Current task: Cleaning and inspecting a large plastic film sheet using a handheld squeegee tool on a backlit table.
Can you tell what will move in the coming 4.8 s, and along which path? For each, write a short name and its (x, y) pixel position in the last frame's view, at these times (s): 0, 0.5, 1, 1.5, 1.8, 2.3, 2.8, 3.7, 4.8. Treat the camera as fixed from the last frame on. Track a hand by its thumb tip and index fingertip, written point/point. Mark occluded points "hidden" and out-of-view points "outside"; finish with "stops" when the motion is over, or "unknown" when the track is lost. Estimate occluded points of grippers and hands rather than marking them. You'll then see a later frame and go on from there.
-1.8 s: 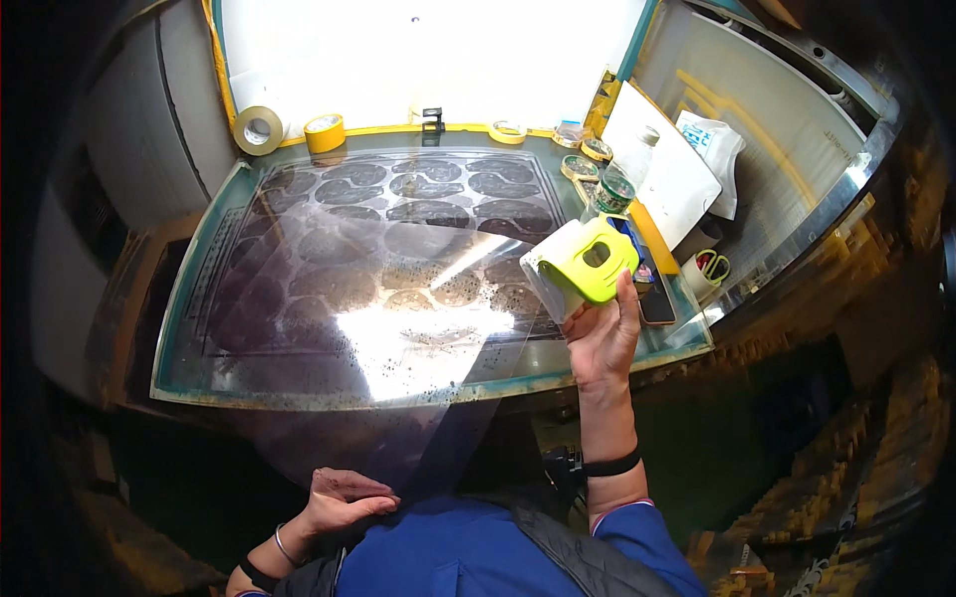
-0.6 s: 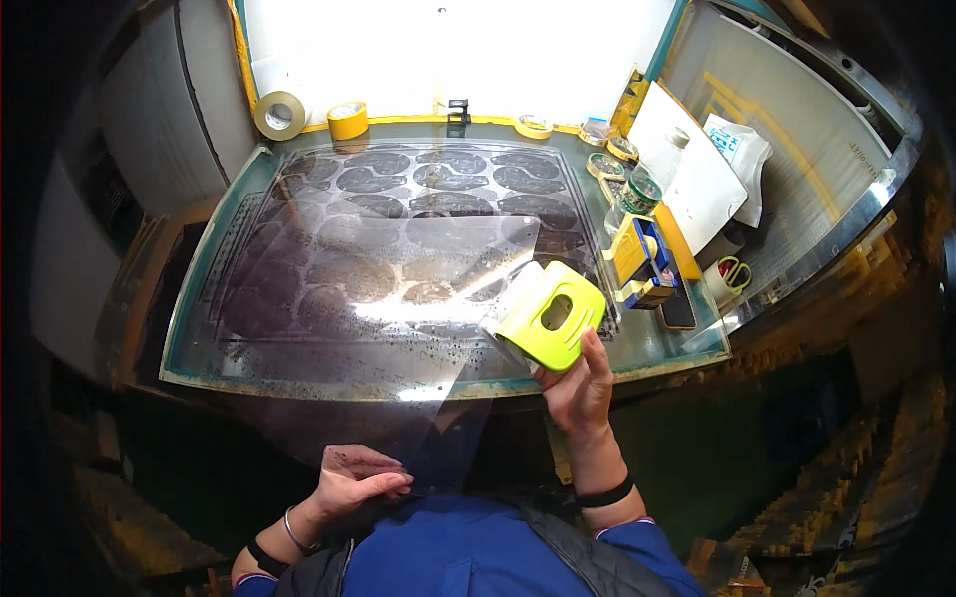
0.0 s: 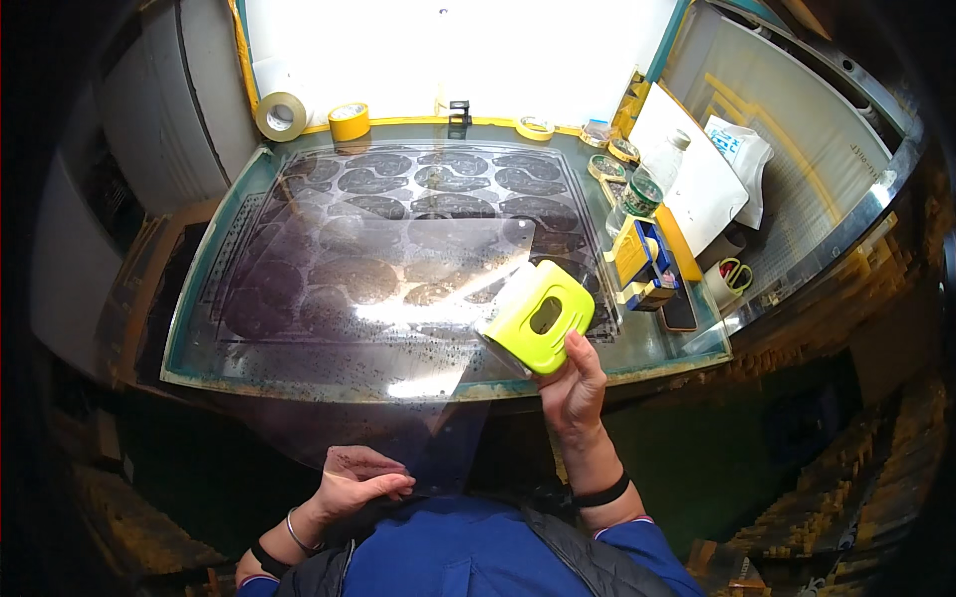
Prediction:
lime green hole punch: (538, 316) (572, 353) (508, 423) (554, 441) (552, 430) (611, 302) (590, 304) (567, 310) (637, 320)
clear speckled film sheet: (381, 342) (369, 332) (357, 321) (357, 346) (328, 334) hidden hidden hidden hidden
film sheets with black oval patterns: (414, 231) (414, 231) (414, 231) (414, 231) (414, 231) (414, 231) (414, 231) (414, 231) (382, 246)
left hand: (400, 480)/(397, 470) (395, 451)/(396, 443) (319, 399)/(363, 399) (232, 399)/(224, 376) (222, 389)/(233, 381) (123, 371)/(123, 362) (191, 383)/(177, 384) (362, 323)/(354, 273) (370, 359)/(391, 347)
right hand: (574, 332)/(557, 310) (618, 358)/(579, 338) (547, 398)/(483, 393) (592, 390)/(521, 387) (582, 377)/(523, 368) (638, 332)/(621, 295) (608, 323)/(603, 289) (601, 335)/(592, 302) (659, 348)/(652, 306)

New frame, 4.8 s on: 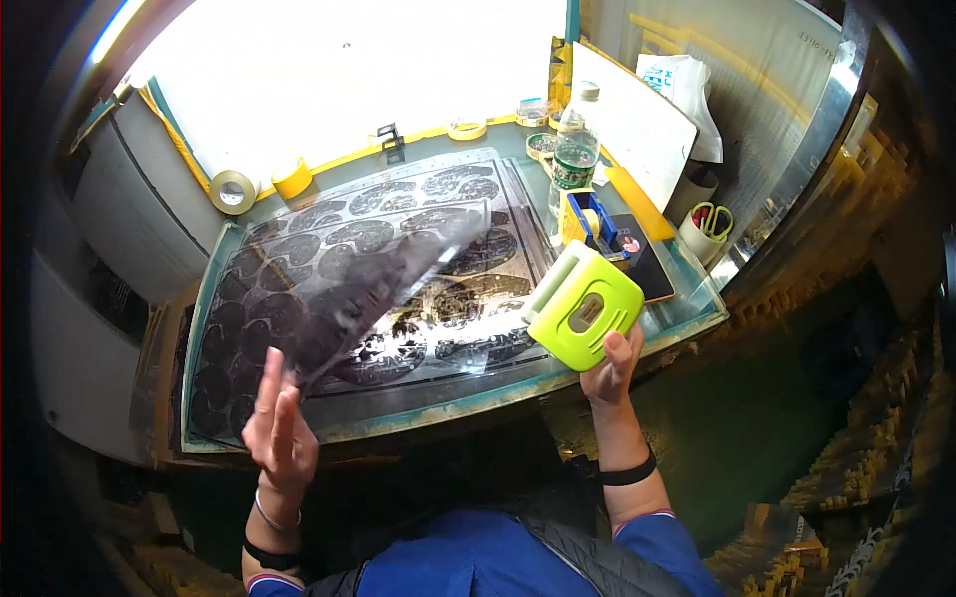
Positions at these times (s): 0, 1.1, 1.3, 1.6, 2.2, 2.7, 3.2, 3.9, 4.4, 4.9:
lime green hole punch: (584, 307) (583, 307) (580, 305) (582, 358) (480, 442) (547, 386) (511, 382) (503, 381) stops
film sheets with black oval patterns: (336, 291) (346, 322) (342, 334) (337, 338) (307, 343) (310, 356) (301, 345) stops
left hand: (310, 406)/(319, 394) (317, 447)/(323, 445) (344, 470)/(344, 467) (399, 494)/(411, 508) (373, 470)/(376, 465) (408, 460)/(420, 456) (389, 428)/(403, 422) unknown
right hand: (611, 335)/(604, 286) (613, 333)/(603, 285) (616, 333)/(606, 286) (630, 363)/(592, 333) (514, 433)/(480, 413) (585, 393)/(564, 366) (550, 380)/(521, 363) (543, 382)/(509, 360) (539, 389)/(511, 366) (538, 393)/(516, 373)

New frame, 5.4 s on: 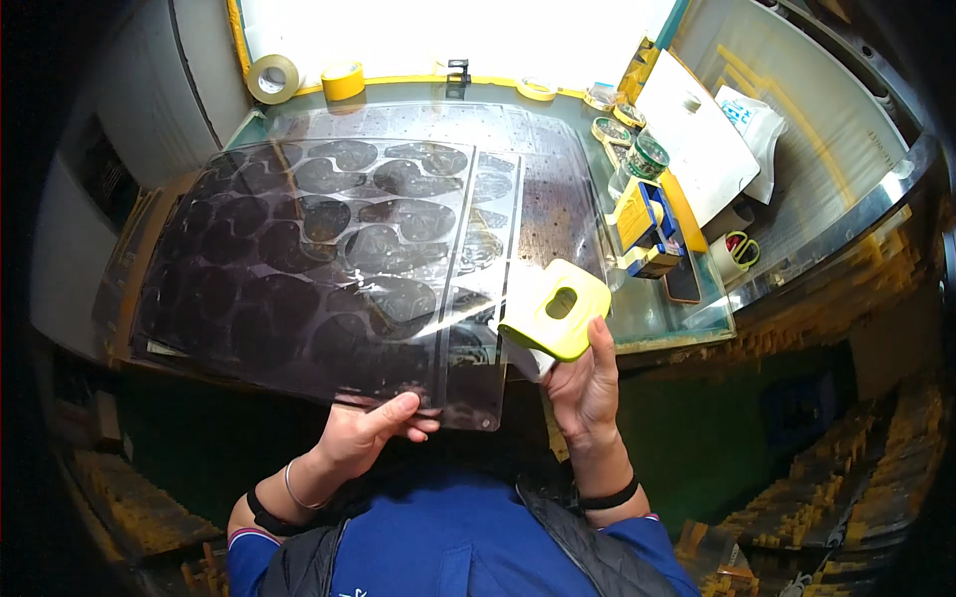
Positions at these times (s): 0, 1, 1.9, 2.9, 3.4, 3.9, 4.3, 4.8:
lime green hole punch: (554, 310) (559, 287) (596, 237) (609, 200) (597, 219) (567, 271) (563, 271) (555, 270)
film sheets with black oval patterns: (329, 266) (336, 284) stops
left hand: (408, 397)/(423, 392) (406, 440)/(417, 429) (379, 483)/(382, 478) (370, 495)/(371, 492) (366, 492)/(368, 490) (374, 485)/(381, 484) stops
right hand: (599, 317)/(563, 292) (605, 297)/(570, 274) (641, 250)/(610, 229) (656, 211)/(613, 197) (640, 236)/(609, 213) (609, 289)/(579, 260) (605, 287)/(575, 260) (589, 291)/(571, 272)

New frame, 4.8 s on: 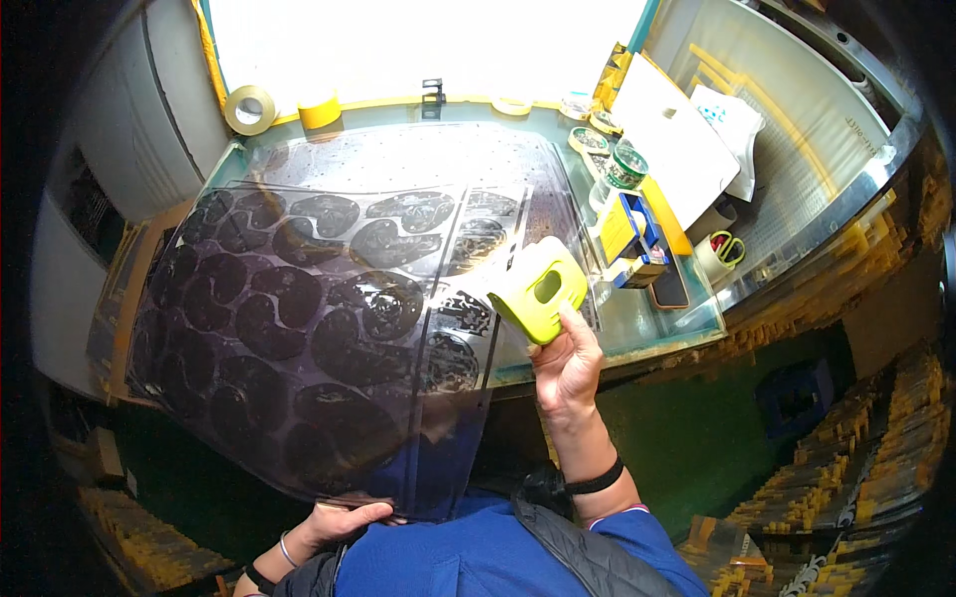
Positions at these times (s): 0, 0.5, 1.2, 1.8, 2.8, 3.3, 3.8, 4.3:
lime green hole punch: (539, 291) (494, 432) (507, 435) (531, 347) (530, 341) (542, 291) (537, 291) (550, 285)
film sheets with black oval patterns: (329, 321) (297, 300) (298, 291) (302, 289) (303, 295) (318, 312) (316, 312) (325, 317)
left hand: (387, 509)/(393, 511) (415, 437)/(412, 418) (407, 418)/(423, 407) (394, 389)/(402, 378) (393, 405)/(399, 393) (398, 459)/(393, 429) (401, 461)/(396, 429) (396, 473)/(396, 456)
right hand: (575, 310)/(555, 291) (552, 405)/(494, 377) (559, 415)/(495, 383) (578, 352)/(537, 325) (572, 346)/(543, 322) (588, 296)/(552, 277) (582, 298)/(549, 276) (593, 291)/(562, 269)

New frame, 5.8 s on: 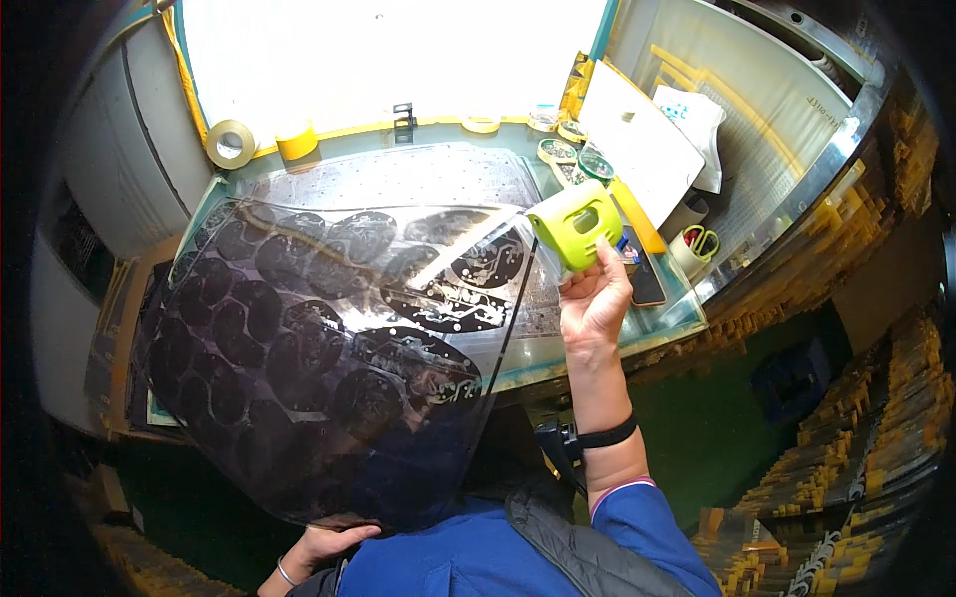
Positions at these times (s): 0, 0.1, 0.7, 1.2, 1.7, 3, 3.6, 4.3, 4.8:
lime green hole punch: (575, 225) (571, 223) (533, 287) (524, 287) (553, 330) (554, 466) (570, 426) (526, 441) (487, 453)
film sheets with black oval patterns: (332, 346) (330, 347) (324, 340) (320, 340) (305, 333) (379, 323) (285, 237) (287, 334) (277, 339)
left hand: (375, 531)/(375, 527) (374, 531)/(373, 527) (381, 509)/(385, 505) (383, 508)/(386, 504) (378, 482)/(378, 466) (421, 200)/(405, 204) (183, 164)/(173, 183) (174, 422)/(174, 433) (392, 462)/(397, 460)
right hand: (620, 239)/(592, 226) (615, 239)/(588, 226) (576, 298)/(544, 273) (561, 297)/(535, 277) (599, 331)/(562, 311) (614, 522)/(526, 454) (620, 431)/(543, 366) (568, 431)/(498, 397) (529, 436)/(468, 409)

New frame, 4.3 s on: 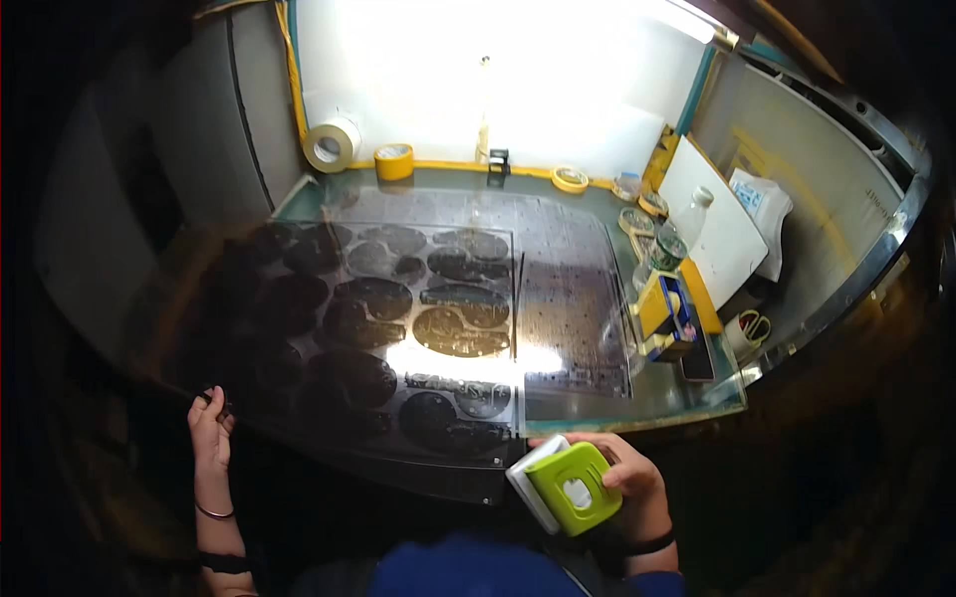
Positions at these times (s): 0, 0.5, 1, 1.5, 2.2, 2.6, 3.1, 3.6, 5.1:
lime green hole punch: (568, 485) (531, 489) (569, 405) (551, 404) (541, 413) (561, 377) (566, 358) (558, 366) (633, 295)
film sheets with black oval patterns: (356, 340) (351, 344) (365, 330) (365, 333) (365, 334) (369, 347) (373, 354) (373, 355) (390, 365)
left hand: (219, 388)/(216, 397) (434, 480)/(438, 480) (443, 434)/(453, 429) (445, 434)/(454, 429) (445, 439)/(454, 436) (446, 471)/(451, 465) (441, 494)/(444, 484) (436, 500)/(436, 491) (396, 546)/(397, 542)
right hand: (610, 481)/(550, 442) (574, 480)/(521, 447) (610, 407)/(584, 391) (590, 405)/(557, 388) (579, 414)/(558, 399) (600, 375)/(569, 361) (606, 360)/(578, 345) (593, 374)/(574, 357) (670, 307)/(636, 293)

